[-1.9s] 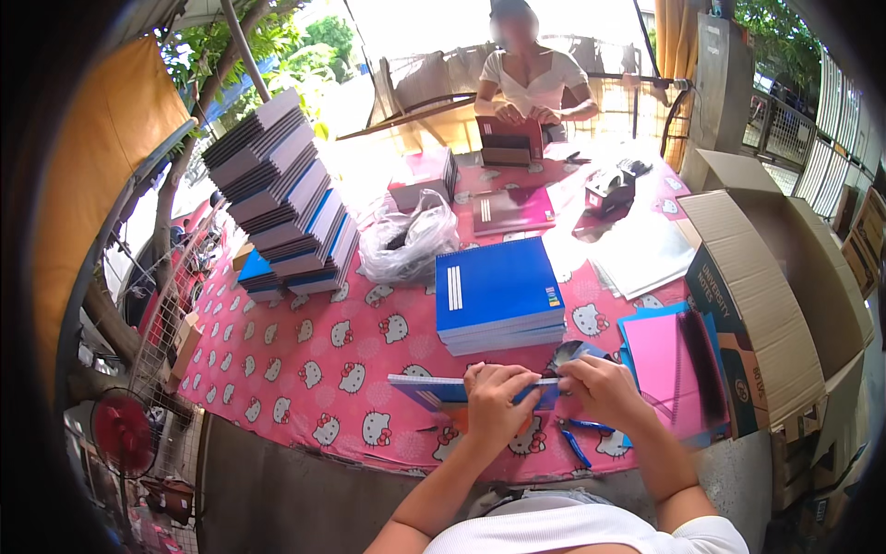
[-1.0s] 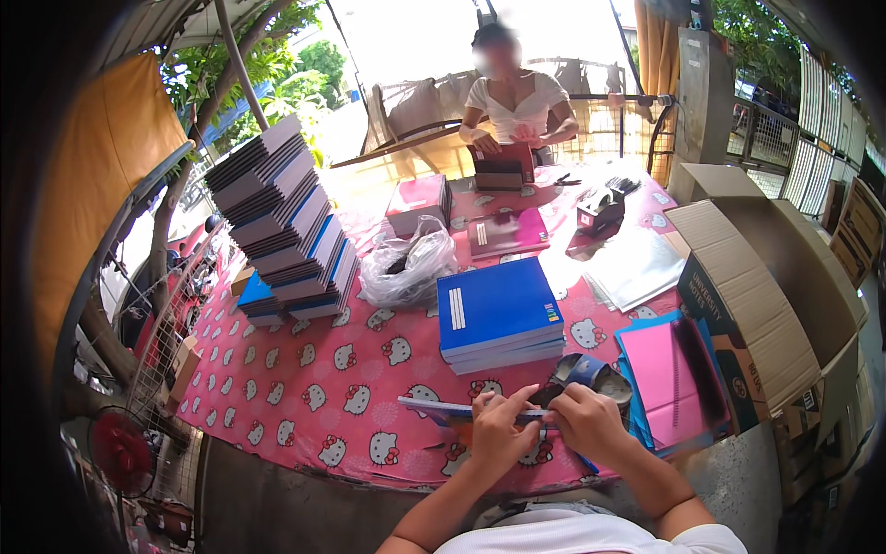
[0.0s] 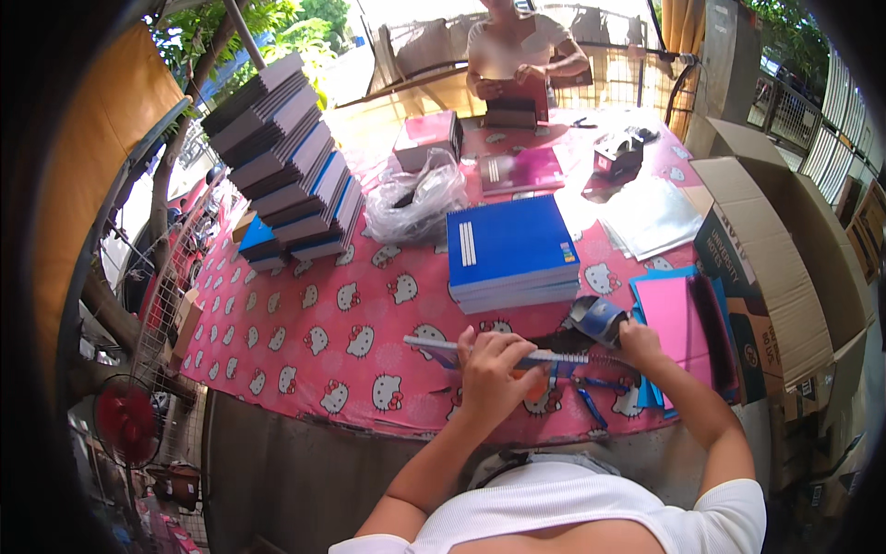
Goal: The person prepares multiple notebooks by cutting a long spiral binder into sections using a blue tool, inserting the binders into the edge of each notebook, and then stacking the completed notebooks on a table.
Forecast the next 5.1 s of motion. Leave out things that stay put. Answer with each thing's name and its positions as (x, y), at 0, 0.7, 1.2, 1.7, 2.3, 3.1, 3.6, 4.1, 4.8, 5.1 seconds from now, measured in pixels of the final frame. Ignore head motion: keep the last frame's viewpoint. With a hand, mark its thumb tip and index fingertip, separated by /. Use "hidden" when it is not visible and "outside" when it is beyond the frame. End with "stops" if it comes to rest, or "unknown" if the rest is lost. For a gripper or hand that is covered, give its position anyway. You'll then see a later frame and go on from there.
light blue notebook: (498, 361) (504, 358) (503, 356) (501, 354) (517, 357) (558, 334) (550, 335) (512, 333) (368, 362) (368, 362)
blue and gray slipper: (601, 321) (593, 305) (507, 316) (472, 297) (566, 324) hidden hidden (536, 342) stops
blue-handled cutting pliers: (590, 393) (590, 393) (590, 393) (590, 393) (590, 393) (538, 368) (541, 375) (564, 382) (598, 390) (598, 390)
orange and wood notebook stand: (532, 384) (532, 384) (532, 384) (532, 384) (532, 384) (532, 384) (532, 384) (532, 384) (532, 384) (509, 387)
black spiral coil: (584, 360) (555, 352) (558, 351) (516, 341) (520, 344) (557, 316) (549, 317) (511, 297) (340, 361) (340, 361)
left hand: (541, 363)/(532, 345) (517, 360)/(499, 340) (482, 353)/(458, 338) (433, 340)/(415, 323) (423, 337)/(421, 323) (512, 338)/(504, 333) (519, 341)/(507, 334) (439, 327)/(423, 328) (458, 369)/(436, 340) (488, 386)/(507, 365)
right hand: (607, 353)/(624, 331) (573, 342)/(559, 313) (535, 328)/(518, 303) (496, 323)/(473, 297) (588, 341)/(591, 319) (535, 387)/(549, 347) (538, 385)/(552, 354) (555, 395)/(558, 372) (463, 289)/(451, 287) (457, 283)/(444, 281)

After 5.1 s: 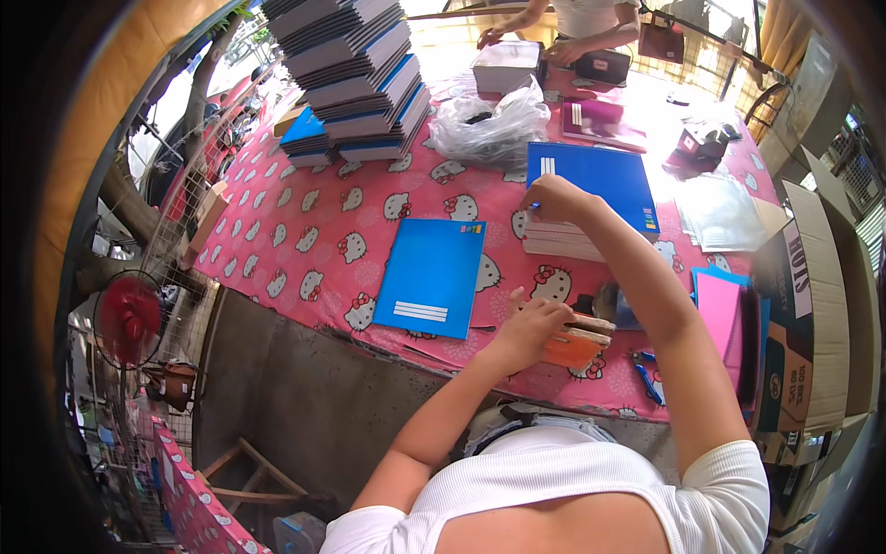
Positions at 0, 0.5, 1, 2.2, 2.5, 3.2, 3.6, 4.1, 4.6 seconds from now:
dark blue notebook: (595, 184) (600, 184) (596, 185) (585, 260) (613, 288) (588, 309) (581, 310) (593, 316) (589, 316)
orange and wood notebook stand: (572, 341) (573, 339) (572, 339) (551, 341) (551, 341) (551, 341) (551, 341) (551, 341) hidden
left hand: (543, 333)/(569, 316) (536, 327)/(568, 312) (538, 328)/(568, 312) (530, 227)/(528, 215) (539, 267)/(540, 231) (498, 285)/(477, 248) (529, 313)/(494, 265) (555, 312)/(505, 271) (639, 324)/(640, 310)
right hand: (536, 215)/(521, 210) (537, 214)/(523, 207) (536, 213)/(527, 210) (560, 331)/(551, 293) (650, 319)/(679, 280) (629, 336)/(648, 313) (613, 336)/(633, 315) (609, 338)/(624, 321) (730, 308)/(737, 307)

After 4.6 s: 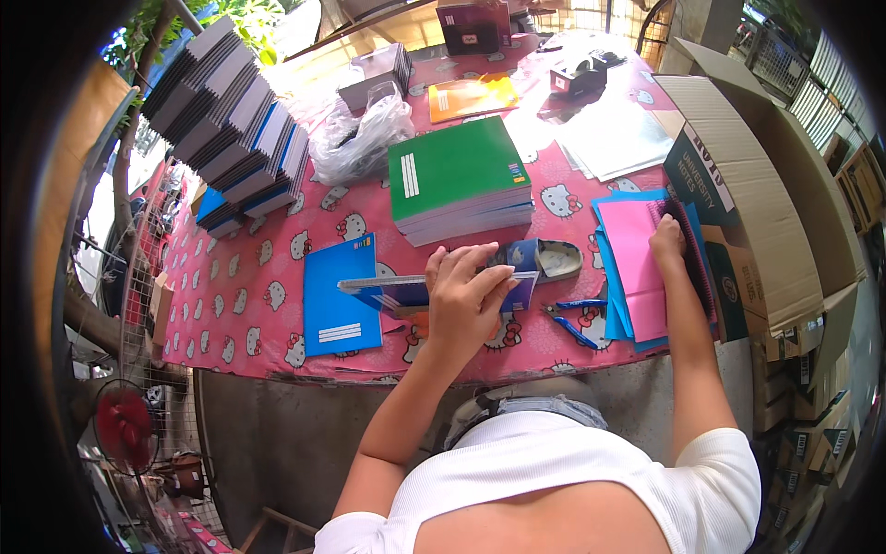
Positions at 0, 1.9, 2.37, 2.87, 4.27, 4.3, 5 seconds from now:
dark blue notebook: (422, 294) (419, 305) (421, 298) (418, 300) (448, 297) stops
blue and gray slipper: (537, 260) (537, 260) (537, 260) (537, 260) (532, 223) (533, 223) (483, 238)
black spiral coil: hidden (574, 285) (602, 294) (610, 292) (552, 289) (535, 272) (515, 274)
left hand: (513, 281)/(507, 266) (511, 305)/(520, 293) (508, 292)/(497, 279) (504, 300)/(501, 283) (466, 297)/(445, 285) (465, 296)/(444, 286) (448, 289)/(423, 277)
right hand: (654, 227)/(662, 224) (554, 309)/(545, 294) (539, 292)/(539, 270) (524, 293)/(533, 281) (539, 262)/(516, 224) (540, 258)/(514, 220) (508, 257)/(490, 225)

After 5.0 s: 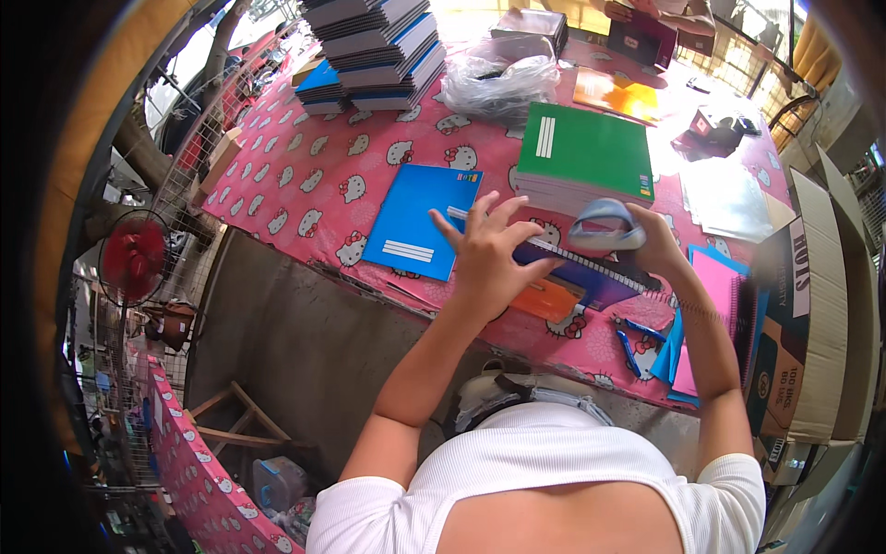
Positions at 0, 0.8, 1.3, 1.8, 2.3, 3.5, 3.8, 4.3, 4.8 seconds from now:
dark blue notebook: (556, 266) (546, 259) (542, 262) (537, 260) (580, 245) (382, 200) (422, 231) (419, 220) (419, 220)
green notebook: (587, 150) (587, 150) (587, 150) (587, 150) (587, 150) (587, 150) (588, 152) (564, 166) (559, 242)
blue and gray slipper: (606, 227) (529, 203) (523, 197) (611, 264) stops
blue-handled cutting pliers: (633, 341) (633, 341) (633, 341) (633, 341) (597, 294) (609, 343) stops
black spiral coil: (609, 274) (582, 254) (563, 257) (548, 242) (604, 231) (414, 208) (465, 246) hidden hidden
left hand: (552, 258)/(535, 236) (491, 231)/(461, 199) (460, 225)/(455, 201) (451, 219)/(455, 212) (552, 224)/(535, 217) (431, 113)/(414, 128) (473, 231)/(457, 198) (503, 166)/(503, 170) (494, 229)/(486, 190)
right hand: (612, 256)/(606, 219) (555, 224)/(538, 185) (537, 222)/(527, 194) (624, 301)/(642, 273) (589, 326)/(623, 283) (551, 191)/(539, 174) (528, 180)/(514, 173) (517, 210)/(494, 183) (620, 280)/(624, 270)

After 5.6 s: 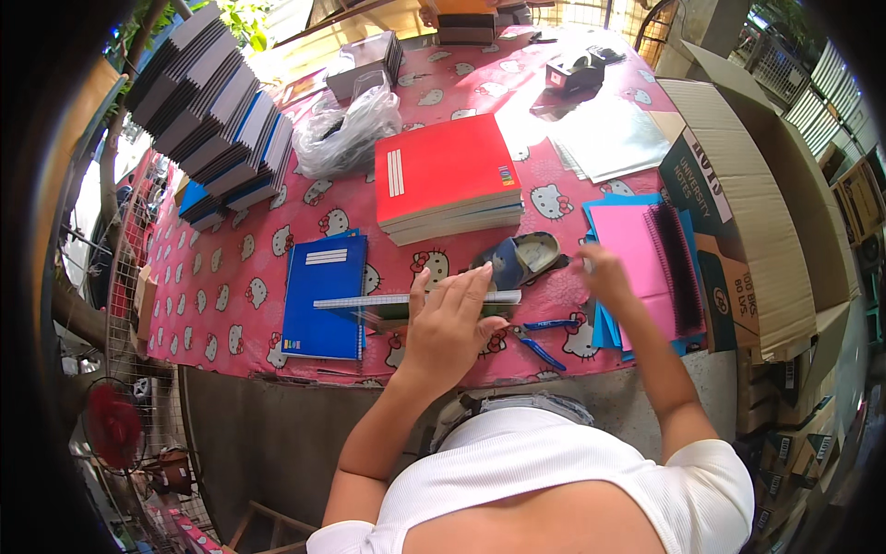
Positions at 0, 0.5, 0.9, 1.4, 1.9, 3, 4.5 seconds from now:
green notebook: (408, 306) (407, 299) (405, 302) (406, 304) (405, 305) (410, 302) (455, 290)
blue and gray slipper: (522, 259) (522, 259) (522, 259) (522, 259) (522, 259) (572, 248) (464, 213)
black spiral coil: (581, 263) (602, 290) (574, 285) (612, 300) (606, 296) (554, 291) (482, 268)
left hand: (498, 314)/(486, 261) (502, 288)/(494, 280) (509, 290)/(498, 282) (505, 294)/(493, 280) (496, 295)/(491, 283) (490, 309)/(470, 294) (390, 290)/(366, 275)
right hand: (575, 267)/(578, 260) (543, 296)/(536, 272) (542, 288)/(528, 271) (529, 297)/(527, 283) (520, 294)/(528, 278) (543, 270)/(533, 242) (449, 262)/(425, 231)

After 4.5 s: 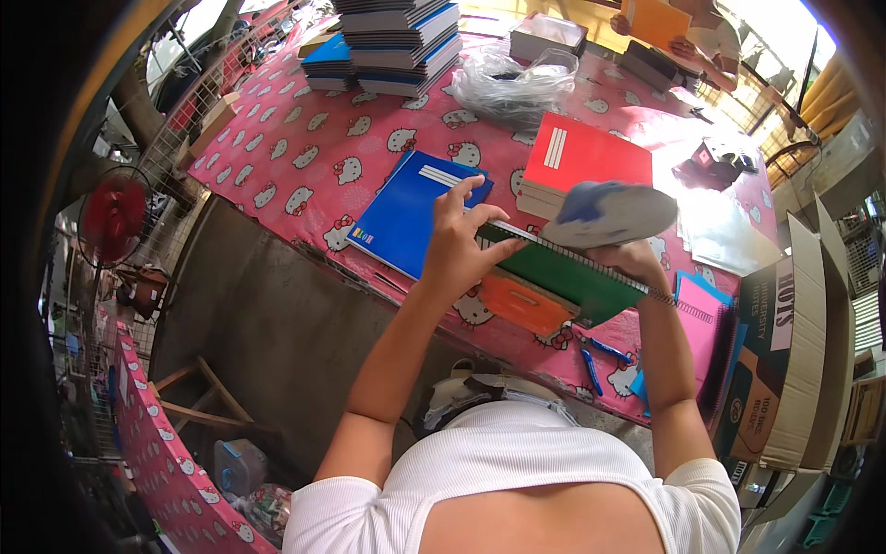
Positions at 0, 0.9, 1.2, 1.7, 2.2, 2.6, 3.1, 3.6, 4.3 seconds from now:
green notebook: (561, 274) (542, 270) (545, 267) (569, 268) (547, 281) (543, 271) (556, 275) (612, 277) (519, 184)
blue and gray slipper: (609, 216) (530, 202) (592, 246) hidden hidden hidden (600, 259) hidden hidden
blue-handled cutting pliers: (595, 357) (595, 357) (595, 357) (595, 357) (595, 357) (594, 357) (593, 356) (600, 319) (608, 355)
black spiral coil: (602, 269) (558, 259) (552, 250) (588, 243) (623, 298) (621, 287) (564, 256) (631, 266) (515, 120)
left hand: (518, 241)/(504, 215) (466, 226)/(463, 203) (475, 220)/(472, 199) (498, 226)/(493, 223) (486, 233)/(487, 211) (482, 237)/(480, 206) (493, 225)/(493, 214) (581, 262)/(572, 252) (404, 148)/(391, 159)
right hand: (578, 247)/(571, 211) (531, 234)/(518, 207) (600, 271)/(610, 252) (480, 235)/(537, 167) (504, 283)/(519, 251) (480, 267)/(500, 236) (595, 364)/(617, 346) (587, 345)/(626, 312) (599, 362)/(620, 346)

